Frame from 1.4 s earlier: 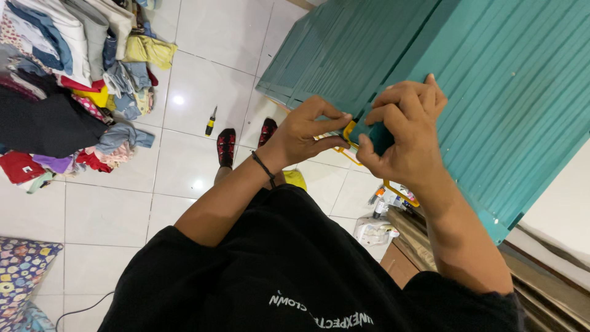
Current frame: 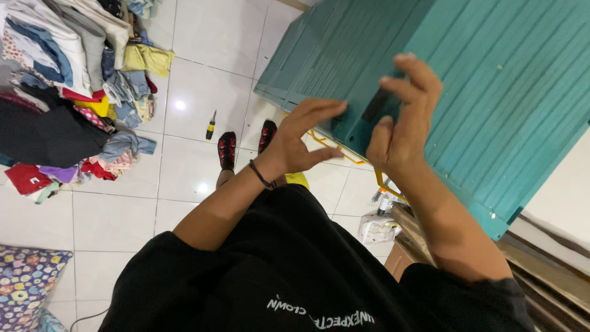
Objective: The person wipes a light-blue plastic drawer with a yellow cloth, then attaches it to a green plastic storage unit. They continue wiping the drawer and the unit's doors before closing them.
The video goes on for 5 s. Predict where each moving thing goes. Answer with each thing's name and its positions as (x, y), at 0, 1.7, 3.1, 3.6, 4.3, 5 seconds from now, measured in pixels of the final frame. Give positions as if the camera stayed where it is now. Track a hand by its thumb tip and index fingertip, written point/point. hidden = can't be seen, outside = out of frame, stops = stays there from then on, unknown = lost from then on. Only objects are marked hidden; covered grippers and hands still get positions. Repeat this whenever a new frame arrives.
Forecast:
light-blue ribbed cabinet door: hidden hidden (347, 199) (326, 203) (283, 238) (241, 202)
left hand: (344, 155)/(344, 107) (435, 183)/(455, 150) (362, 195)/(367, 204) (349, 208)/(347, 229) (287, 233)/(284, 242) (261, 227)/(249, 207)
right hand: (387, 118)/(387, 81) (544, 218)/(548, 197) (393, 217)/(407, 232) (351, 221)/(374, 215) (291, 263)/(304, 263) (342, 209)/(352, 207)

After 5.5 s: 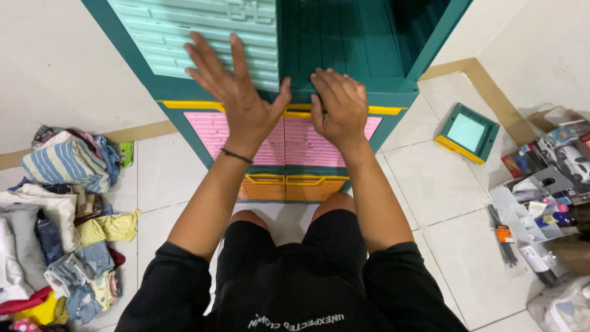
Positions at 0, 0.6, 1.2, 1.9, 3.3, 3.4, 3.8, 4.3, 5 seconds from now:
light-blue panel with green frame and yellow handle: (467, 133) (467, 133) (467, 133) (467, 133) (431, 170) (432, 173) (410, 194) (404, 198) (412, 212)
light-blue ribbed cabinet door: (198, 41) (221, 30) hidden hidden hidden hidden hidden hidden hidden
yellow and grey cleaning cloth: (385, 295) (385, 295) (385, 295) (385, 295) (385, 295) (385, 295) (385, 295) (384, 287) (460, 216)
left hand: (288, 80)/(232, 44) (294, 79)/(261, 43) (333, 119)/(340, 90) (419, 195)/(423, 172) (433, 175)/(431, 167) (422, 181)/(420, 174) (376, 202)/(375, 194) (362, 208)/(366, 195) (375, 216)/(385, 202)
right hand: (315, 95)/(314, 78) (330, 105)/(335, 86) (440, 217)/(442, 211) (460, 200)/(465, 197) (436, 220)/(437, 213) (433, 232)/(446, 230) (382, 303)/(398, 309) (383, 289)/(384, 294) (443, 241)/(449, 232)

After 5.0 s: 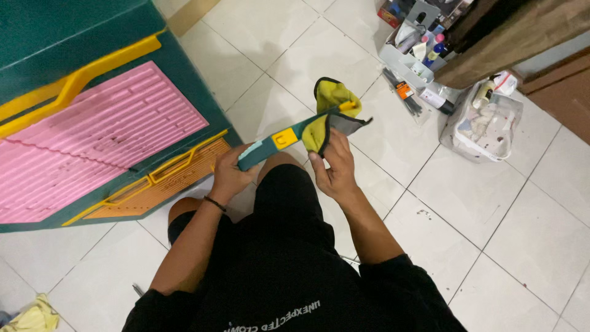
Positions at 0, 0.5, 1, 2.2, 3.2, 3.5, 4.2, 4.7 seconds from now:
light-blue panel with green frame and yellow handle: (297, 135) (295, 142) (275, 141) (268, 140) (267, 139) (270, 145) (271, 154) (282, 154)
yellow and grey cleaning cloth: (332, 115) (325, 126) (290, 135) (292, 143) (282, 134) (314, 134) (326, 138) (327, 140)
left hand: (258, 162)/(258, 144) (263, 166)/(258, 144) (255, 164)/(253, 144) (250, 165)/(241, 148) (244, 162)/(241, 140) (242, 165)/(238, 147) (237, 161)/(229, 145) (294, 150)/(278, 119)
right hand: (315, 153)/(315, 141) (323, 131)/(325, 125) (296, 141)/(297, 135) (297, 132)/(296, 125) (282, 137)/(278, 132) (325, 125)/(329, 114) (322, 121)/(325, 106) (331, 122)/(328, 113)

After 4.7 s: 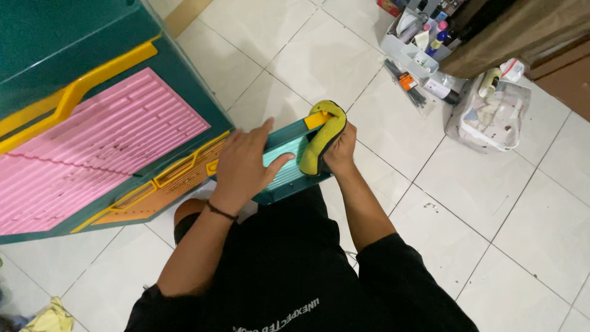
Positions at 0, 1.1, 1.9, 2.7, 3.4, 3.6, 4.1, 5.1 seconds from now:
light-blue panel with green frame and yellow handle: (279, 157) (277, 161) (267, 161) (259, 174) (223, 199) (188, 215) outside outside
yellow and grey cleaning cloth: (323, 138) (321, 154) (288, 131) (280, 144) (228, 158) (215, 161) (43, 326) outside
left hand: (289, 154)/(269, 123) (277, 164)/(271, 144) (251, 145)/(234, 136) (257, 148)/(238, 141) (213, 203)/(199, 184) (154, 235)/(135, 223) outside outside
right hand: (325, 121)/(321, 111) (324, 142)/(315, 132) (278, 130)/(288, 108) (265, 151)/(276, 124) (223, 151)/(217, 125) (211, 171)/(202, 147) outside outside

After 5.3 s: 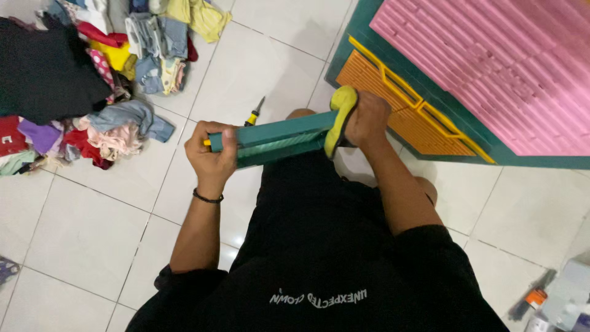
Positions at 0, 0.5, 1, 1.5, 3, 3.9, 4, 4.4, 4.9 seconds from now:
light-blue panel with green frame and yellow handle: (274, 140) (267, 136) (279, 119) (299, 125) (285, 131) (285, 115) (285, 115) (277, 122) (285, 139)
yellow and grey cleaning cloth: (341, 115) (332, 126) (346, 106) (345, 98) (334, 106) (357, 97) (368, 90) (333, 106) (327, 150)
left hand: (229, 128)/(226, 134) (200, 113)/(204, 122) (211, 88)/(181, 68) (320, 114)/(295, 92) (296, 117)/(273, 104) (257, 110)/(240, 104) (252, 116)/(237, 106) (245, 114)/(231, 92) (244, 75)/(247, 89)
right hand: (353, 107)/(348, 101) (339, 116)/(339, 101) (351, 87)/(345, 79) (349, 98)/(356, 76) (341, 96)/(335, 75) (374, 81)/(372, 73) (384, 78)/(381, 72) (333, 102)/(325, 93) (316, 123)/(302, 124)

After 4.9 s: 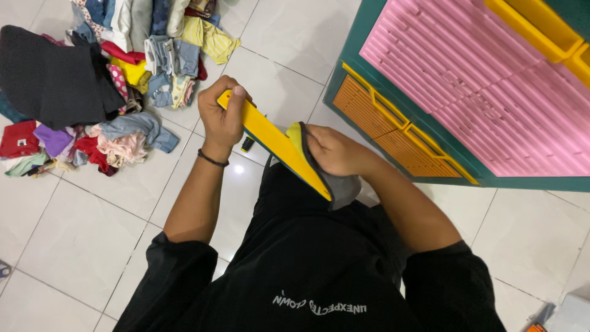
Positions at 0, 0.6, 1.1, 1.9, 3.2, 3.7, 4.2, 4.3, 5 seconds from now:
light-blue panel with green frame and yellow handle: (275, 148) (278, 141) (268, 107) (289, 120) (269, 78) (252, 61) (248, 57) (253, 50) (246, 45)
yellow and grey cleaning cloth: (313, 161) (320, 170) (272, 163) (275, 107) (274, 137) (257, 113) (250, 87) (256, 79) (252, 87)
left hand: (240, 87)/(243, 100) (246, 82)/(228, 62) (245, 127)/(245, 109) (257, 155)/(258, 119) (253, 147)/(244, 118) (254, 142)/(241, 118) (256, 143)/(239, 112) (258, 142)/(241, 112) (255, 134)/(239, 105)
right hand: (304, 135)/(292, 136) (323, 162)/(311, 156) (280, 162)/(270, 152) (267, 127)/(263, 105) (271, 141)/(276, 134) (257, 123)/(265, 115) (252, 95)/(256, 87) (257, 87)/(264, 81) (249, 98)/(257, 94)

